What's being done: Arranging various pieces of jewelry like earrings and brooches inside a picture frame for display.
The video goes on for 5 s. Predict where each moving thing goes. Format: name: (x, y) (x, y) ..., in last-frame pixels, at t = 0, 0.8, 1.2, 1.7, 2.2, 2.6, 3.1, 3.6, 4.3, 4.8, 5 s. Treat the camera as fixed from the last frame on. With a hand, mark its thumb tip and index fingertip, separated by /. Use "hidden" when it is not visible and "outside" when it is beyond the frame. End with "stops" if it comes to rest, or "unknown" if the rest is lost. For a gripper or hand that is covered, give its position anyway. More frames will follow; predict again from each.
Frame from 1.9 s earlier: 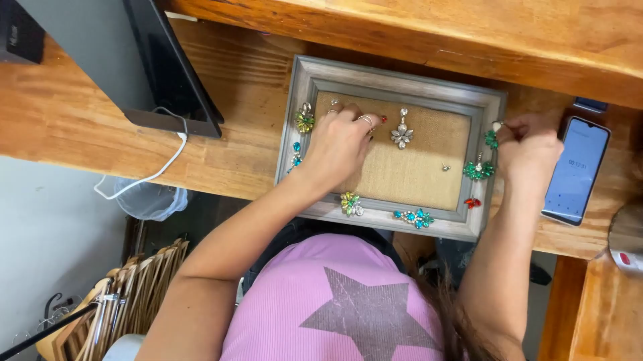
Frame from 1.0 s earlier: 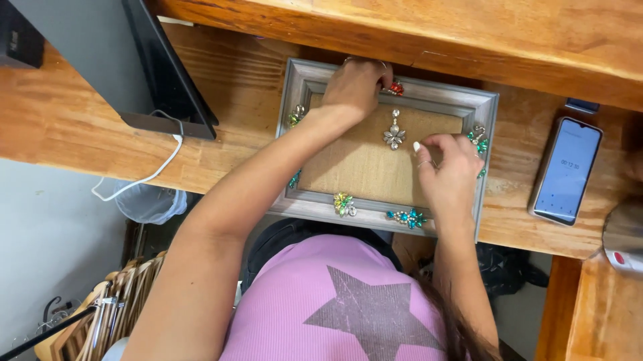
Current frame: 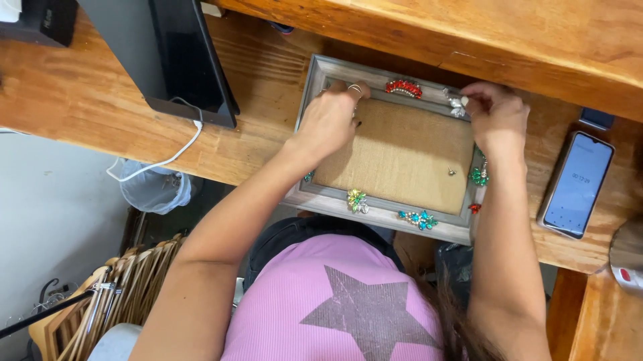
clear crystal flower earring: (356, 114) (346, 79) (340, 80) stops
yellow-green rhinestone earring: (357, 201) (357, 201) (357, 201) (357, 201) (355, 198) (349, 193) (341, 161) (342, 161) (343, 160) (336, 159) (336, 159)
small green stud earring: (452, 172) (452, 172) (453, 173) (452, 172) (449, 179) (445, 186) (441, 194) stops
left hand: (349, 121)/(366, 96) (342, 84)/(356, 65) (324, 132)/(325, 117) (344, 201)/(343, 179) (355, 205)/(359, 185) (343, 190)/(352, 179) (336, 153)/(344, 145) (335, 154)/(341, 145) (331, 159)/(338, 144) (304, 128)/(306, 106) (320, 129)/(314, 107)
right hand: (471, 104)/(462, 92) (484, 164)/(487, 153) (460, 182)/(466, 173) (454, 179)/(455, 172) (445, 193)/(450, 190) (440, 198)/(448, 194) (449, 204)/(452, 200) (444, 202)/(446, 201) (436, 204)/(437, 203) stops

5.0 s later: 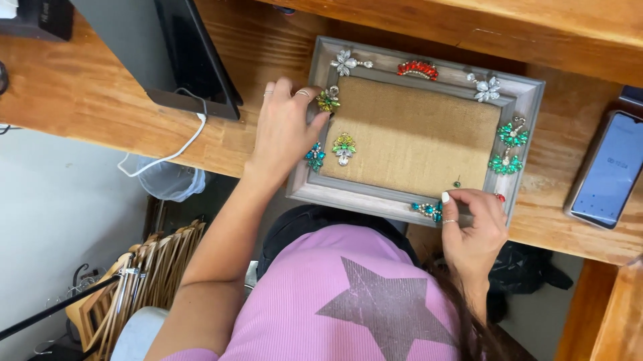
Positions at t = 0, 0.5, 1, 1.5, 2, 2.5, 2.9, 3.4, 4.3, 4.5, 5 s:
yellow-green rhinestone earring: (328, 99) (345, 104) stops
turquoise drop earring: (428, 210) (428, 210) (428, 210) (428, 210) (421, 202) (371, 162) (368, 164) (374, 160) stops
turquoise drop earring: (315, 154) (315, 154) (315, 154) (306, 154) (300, 154) (308, 161) (305, 150) (367, 179) (396, 165) (398, 163) (402, 160)
left hand: (324, 116)/(317, 93) (347, 122)/(331, 101) (350, 129)/(333, 106) (349, 164)/(344, 131) (311, 158)/(304, 133) (322, 162)/(320, 129) (311, 159)/(321, 130) (366, 183)/(383, 157) (379, 181)/(394, 156) (376, 179)/(390, 156) (361, 177)/(373, 161)
right hand: (450, 195)/(449, 195) (445, 197)/(445, 195) (444, 199)/(445, 199) (419, 215)/(427, 204) (411, 202)/(422, 198) (380, 150)/(383, 142) (382, 152)/(383, 147) (390, 149)/(374, 152) (398, 141)/(400, 138) (399, 139)/(407, 132) (495, 146)/(510, 141)

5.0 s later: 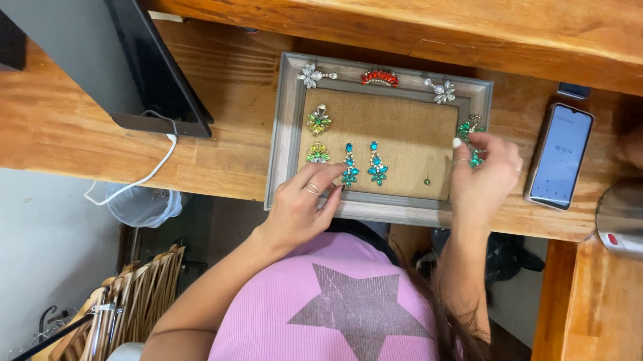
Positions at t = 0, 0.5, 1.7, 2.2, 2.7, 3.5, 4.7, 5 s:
curved red rhinestone earring: (379, 77) (379, 77) (379, 77) (379, 77) (379, 77) (379, 77) (385, 112) (377, 110)
emerald green fan earring: (474, 157) (472, 163) (408, 173) stops
emerald green fan earring: (469, 129) (469, 129) (469, 130) (473, 139) (417, 133) (413, 145) stops
left hand: (338, 185)/(348, 168) (327, 187)/(335, 174) (346, 196)/(347, 189) (339, 192)/(339, 188) (337, 192)/(336, 188) (355, 133)/(368, 108) (374, 120)/(372, 116) (371, 122)/(363, 119)
right hand: (458, 145)/(471, 139) (458, 164)/(474, 160) (469, 139)/(479, 127) (463, 141)/(469, 133) (420, 128)/(423, 112) (419, 154)/(432, 139) (479, 179)/(488, 169) (466, 199)/(472, 186)

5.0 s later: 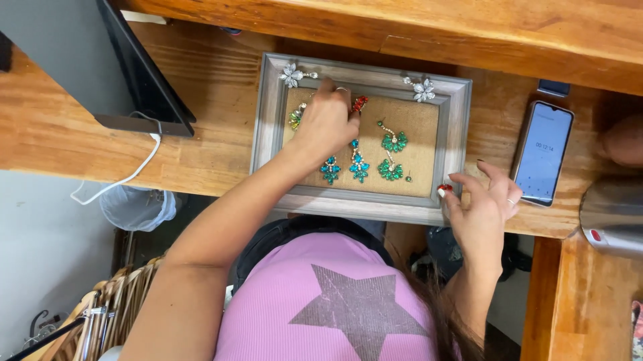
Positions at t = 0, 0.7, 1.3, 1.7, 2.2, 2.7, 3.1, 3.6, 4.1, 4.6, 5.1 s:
clear crystal flower earring: (294, 75) (297, 79) (311, 82) (333, 118) (333, 116) (325, 128) stops
clear crystal flower earring: (422, 89) (422, 89) (422, 89) (422, 89) (424, 87) (424, 154) (415, 161) stops
small red rhinestone piece: (444, 188) hidden hidden (411, 131) stops
left hand: (353, 119)/(346, 116) (300, 87)/(304, 70) (307, 89)/(316, 81) (331, 116)/(339, 109) (324, 119)/(323, 114) (310, 197)/(305, 165) (274, 167)/(273, 150) (281, 157)/(280, 139) (292, 129)/(291, 113) (308, 127)/(288, 119) (288, 113)/(281, 104)
right hand: (448, 194)/(453, 182) (428, 152)/(433, 148) (418, 131)/(417, 122) (434, 112)/(439, 102) (426, 94)/(428, 80) (431, 151)/(436, 142) (431, 165)/(439, 149) (423, 150)/(428, 155) (420, 165)/(428, 155) (416, 178)/(418, 171) (416, 182)/(417, 174)

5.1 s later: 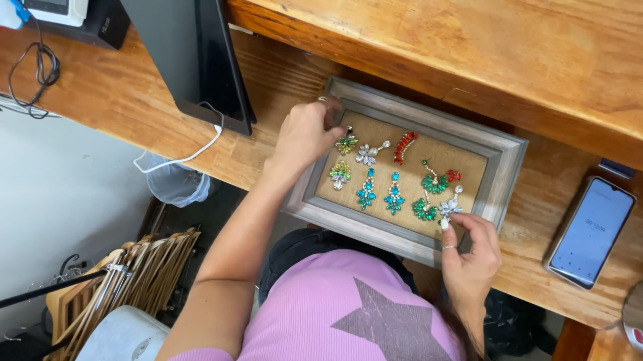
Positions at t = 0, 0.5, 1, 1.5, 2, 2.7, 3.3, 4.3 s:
yellow-green rhinestone earring: (347, 141) (347, 140) (335, 107) stops
yellow-green rhinestone earring: (340, 175) (340, 175) (340, 175) (340, 175) (343, 176) (349, 177) (317, 193) (310, 191)
turquoise drop earring: (367, 190) (367, 190) (367, 190) (367, 190) (367, 190) (367, 190) (367, 190) (379, 181)
turquoise drop earring: (394, 195) (394, 195) (394, 195) (394, 195) (394, 195) (397, 187) (380, 230) (380, 225)
left hand: (340, 133)/(335, 122) (348, 155)/(350, 126) (332, 114)/(337, 91) (360, 185)/(364, 149) (341, 187)/(355, 173) (348, 189)/(352, 167) (317, 207)/(315, 184) (380, 189)/(374, 167)
right hand: (449, 227)/(451, 218) (445, 228)/(446, 217) (444, 227)/(445, 217) (440, 225)/(441, 217) (431, 223)/(431, 216) (393, 189)/(402, 185) (373, 228)/(370, 226) (430, 215)/(443, 209)

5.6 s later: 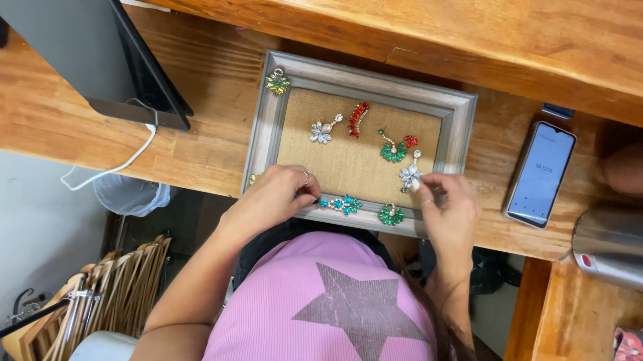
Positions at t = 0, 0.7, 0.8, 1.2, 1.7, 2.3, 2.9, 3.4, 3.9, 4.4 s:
clear crystal flower earring: (323, 130) (323, 130) (323, 130) (323, 130) (333, 127) (331, 130) (320, 199) (318, 209) (325, 214) (325, 212)
clear crystal flower earring: (411, 174) (445, 167) (459, 156) (462, 149) (449, 150) stops
emerald green fan earring: (393, 151) (393, 151) (393, 151) (393, 151) (393, 151) (396, 147) (398, 149) (447, 197) (446, 192) (443, 193)
left hand: (311, 199)/(315, 199) (308, 191)/(312, 175) (307, 189)/(311, 173) (309, 178)/(308, 161) (326, 133)/(321, 121) (328, 139)/(329, 120) (324, 203)/(328, 182) (323, 210)/(328, 190) (329, 214)/(336, 196) (329, 214)/(337, 193)
right hand: (418, 186)/(422, 182) (451, 155)/(459, 156) (464, 154)/(471, 153) (455, 142)/(462, 141) (428, 153)/(444, 142) (398, 160)/(415, 133) (409, 156)/(414, 146) (461, 205)/(465, 198) (461, 186)/(468, 180) (438, 223)/(437, 214)

